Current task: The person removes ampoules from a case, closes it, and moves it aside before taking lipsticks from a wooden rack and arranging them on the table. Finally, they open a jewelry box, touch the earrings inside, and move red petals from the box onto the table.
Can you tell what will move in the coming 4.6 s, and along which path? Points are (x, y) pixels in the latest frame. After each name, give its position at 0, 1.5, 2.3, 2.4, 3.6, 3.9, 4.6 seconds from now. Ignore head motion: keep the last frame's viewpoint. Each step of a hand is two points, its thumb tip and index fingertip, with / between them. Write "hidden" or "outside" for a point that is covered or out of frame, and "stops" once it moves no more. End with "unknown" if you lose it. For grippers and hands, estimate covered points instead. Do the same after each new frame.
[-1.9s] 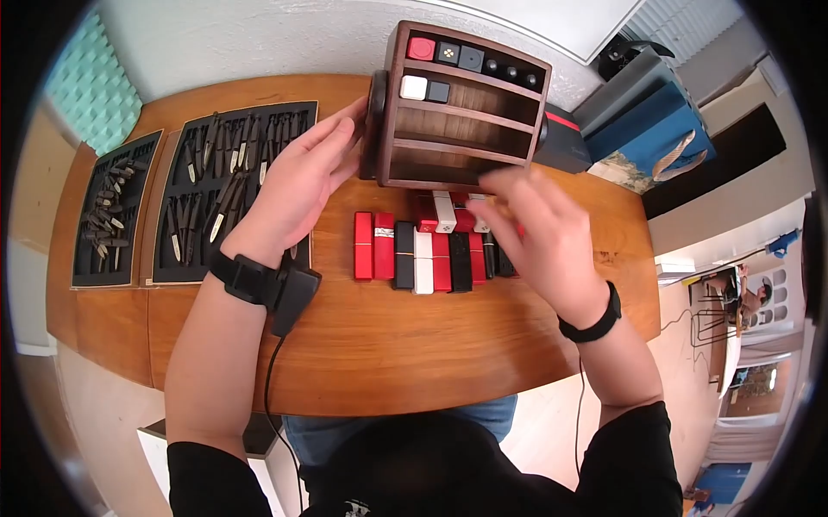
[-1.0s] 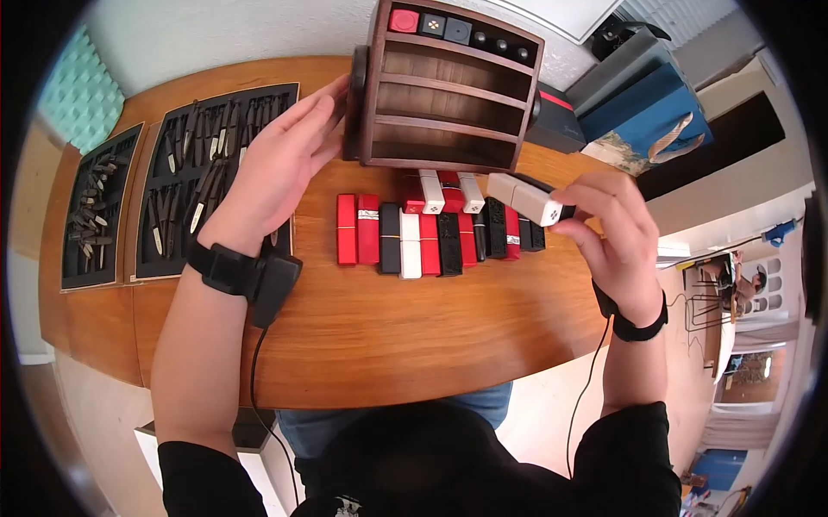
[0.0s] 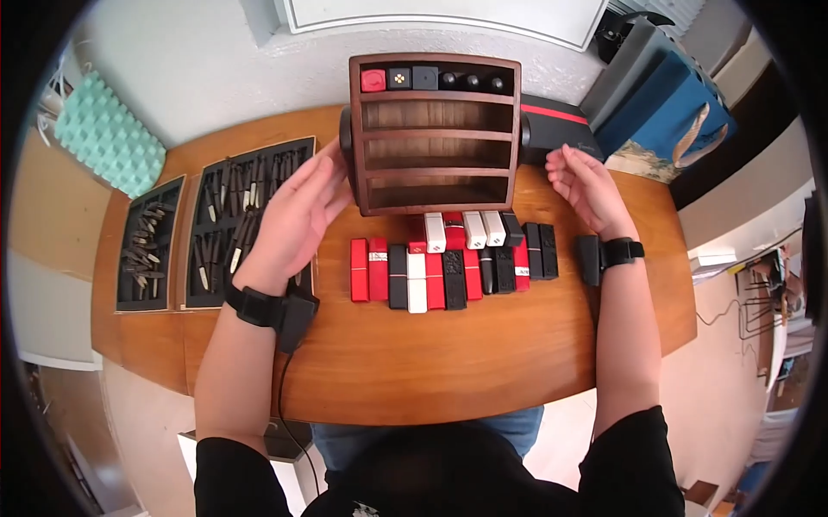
red and black square lipstick pair: (387, 79) (364, 96) (396, 229) stops
black square and bullet lipstick pair: (436, 79) (436, 79) (436, 79) (436, 79) (436, 74) (458, 68) (513, 152)
left hand: (322, 159)/(343, 139) (370, 131)/(377, 87) (396, 248)/(400, 226) (410, 222)/(412, 198) (454, 84)/(455, 66) (468, 65)/(489, 47) (560, 213)/(574, 205)

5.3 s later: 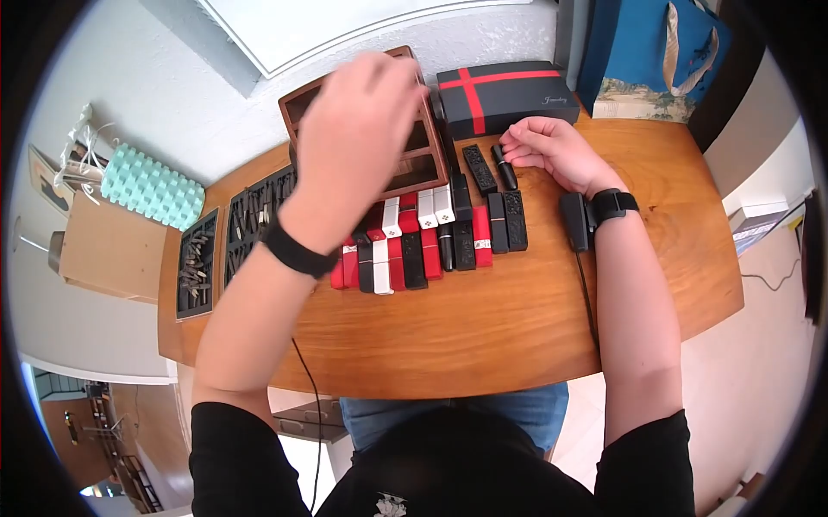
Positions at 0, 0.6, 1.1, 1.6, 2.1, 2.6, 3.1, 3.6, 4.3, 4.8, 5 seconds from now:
two black bullet lipsticks: (378, 75) (376, 72) (425, 105) (467, 139) (501, 169) stops
small black handheld device: (263, 458) (263, 458) (263, 458) (263, 458) (263, 458) (263, 458) (263, 458) (259, 455) (263, 458) (236, 454) (187, 409)
left hand: (427, 98)/(417, 81) (380, 78)/(379, 65) (490, 148)/(509, 131) (518, 180)/(526, 176) (504, 248)/(523, 213) (332, 371)/(326, 338) (324, 390)/(317, 358) (259, 450)/(239, 448) (267, 452)/(254, 458) (237, 442)/(247, 456) (181, 410)/(188, 401)
right hand: (514, 126)/(506, 137) (518, 121)/(507, 131) (526, 117)/(513, 123) (524, 117)/(514, 123) (523, 118)/(513, 125) (524, 119)/(513, 126) stops

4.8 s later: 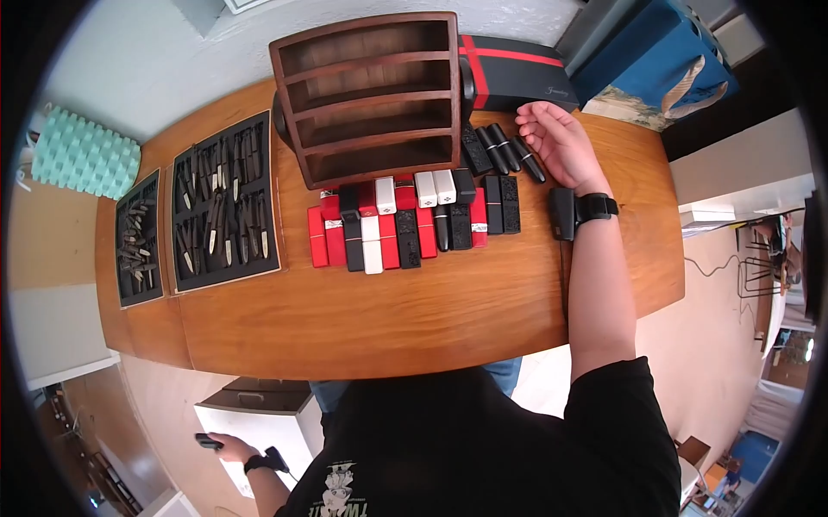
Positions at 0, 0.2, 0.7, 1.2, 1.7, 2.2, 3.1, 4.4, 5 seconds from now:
small black handheld device: (208, 442) (159, 416) (53, 189) (255, 337) (160, 400) (238, 456) hidden hidden hidden
black jewelry box base: (514, 88) (514, 88) (514, 88) (514, 88) (514, 88) (503, 89) (516, 98) (488, 341) (464, 318)
black lid with red ribbon: (516, 70) (516, 70) (516, 70) (516, 70) (516, 70) (504, 70) (517, 84) (492, 343) (467, 318)
left hand: (208, 430)/(218, 440) (155, 420)/(156, 404) (260, 232)/(201, 80) (263, 366)/(245, 309) (168, 394)/(158, 392) (239, 445)/(239, 461) (280, 372)/(247, 347) (307, 357)/(296, 333) (366, 350)/(376, 319)
right hand: (537, 108)/(522, 109) (537, 108)/(522, 109) (591, 86)/(574, 86) (550, 90)/(547, 86) (520, 108)/(510, 40) (514, 115)/(504, 42) (509, 88)/(533, 64) (505, 356)/(525, 281) (563, 313)/(566, 301)

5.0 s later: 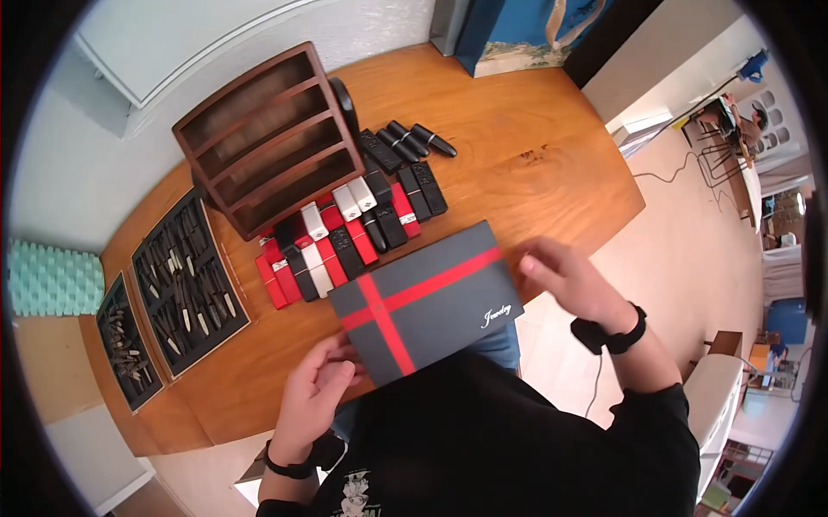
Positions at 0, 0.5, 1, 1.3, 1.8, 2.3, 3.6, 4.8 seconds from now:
black jewelry box base: (427, 304) (406, 306) (391, 318) (404, 307) (396, 308) (393, 315) (398, 315) (401, 314)
black lid with red ribbon: (427, 302) (406, 305) (454, 248) (544, 160) (514, 173) stops
small stud earrings: hidden hidden hidden (429, 291) (429, 291) (405, 301) (416, 295) (427, 293)
left hand: (347, 364)/(348, 334) (343, 371)/(329, 341) (320, 367)/(306, 333) (336, 358)/(312, 324) (346, 354)/(314, 321) stops
right hand: (516, 263)/(519, 252) (486, 290)/(495, 286) (568, 234)/(545, 229) (608, 185)/(592, 186) (432, 303)/(420, 284) (407, 292)/(395, 283) (434, 270)/(425, 265) (455, 255)/(448, 247)

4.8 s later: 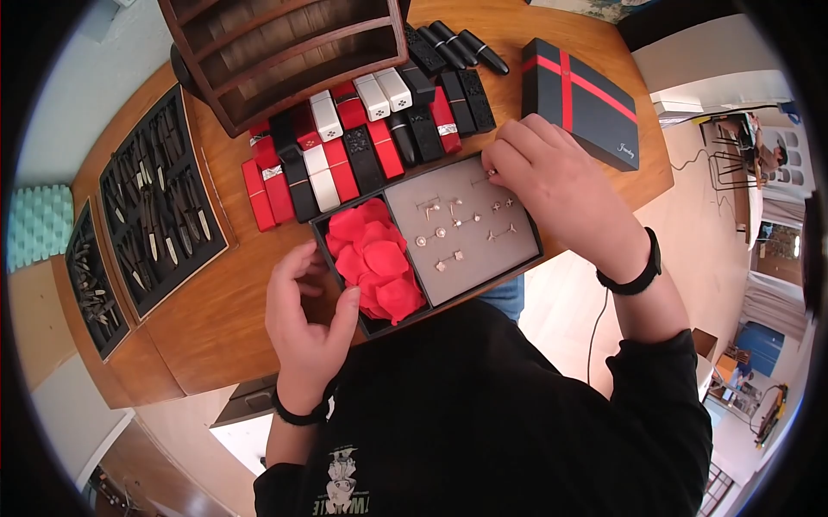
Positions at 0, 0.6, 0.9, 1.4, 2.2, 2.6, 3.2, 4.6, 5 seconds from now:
small stud earrings: (458, 220) (455, 217) (434, 231) (422, 246) (455, 219) (457, 218) (447, 218) (462, 210) (463, 211)
right hand: (504, 180)/(501, 167) (483, 208)/(477, 190) (459, 240)/(455, 225) (442, 248)/(433, 233) (494, 226)/(484, 198) (481, 217)/(484, 206) (465, 220)/(464, 207) (511, 207)/(516, 192) (500, 203)/(502, 188)

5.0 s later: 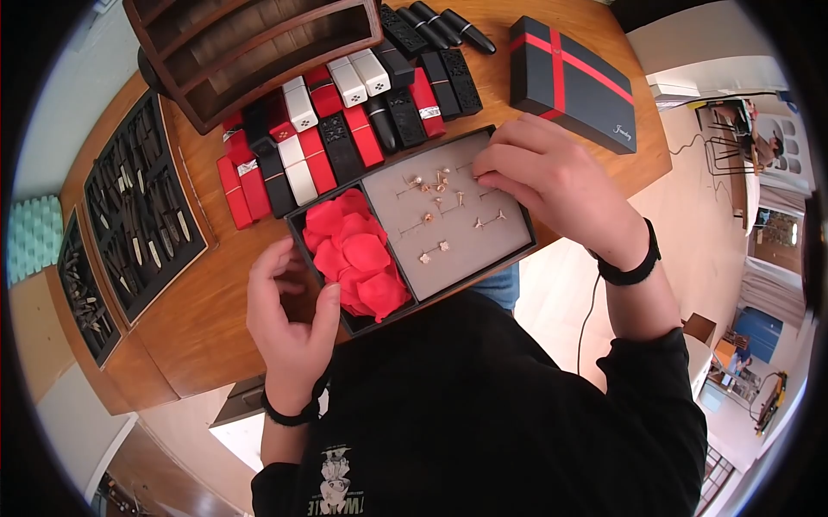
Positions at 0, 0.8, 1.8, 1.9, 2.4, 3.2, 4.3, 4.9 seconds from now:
black jewelry box base: (411, 230) (411, 230) (410, 231) (411, 232) (411, 233) (408, 234) (409, 234) (401, 245)
right hand: (488, 187)/(489, 170) (498, 216)/(500, 193) (509, 218)/(494, 207) (515, 219)/(494, 209) (510, 209)/(503, 194) (454, 248)/(448, 240) (475, 225)/(468, 212) (367, 307)/(318, 235)

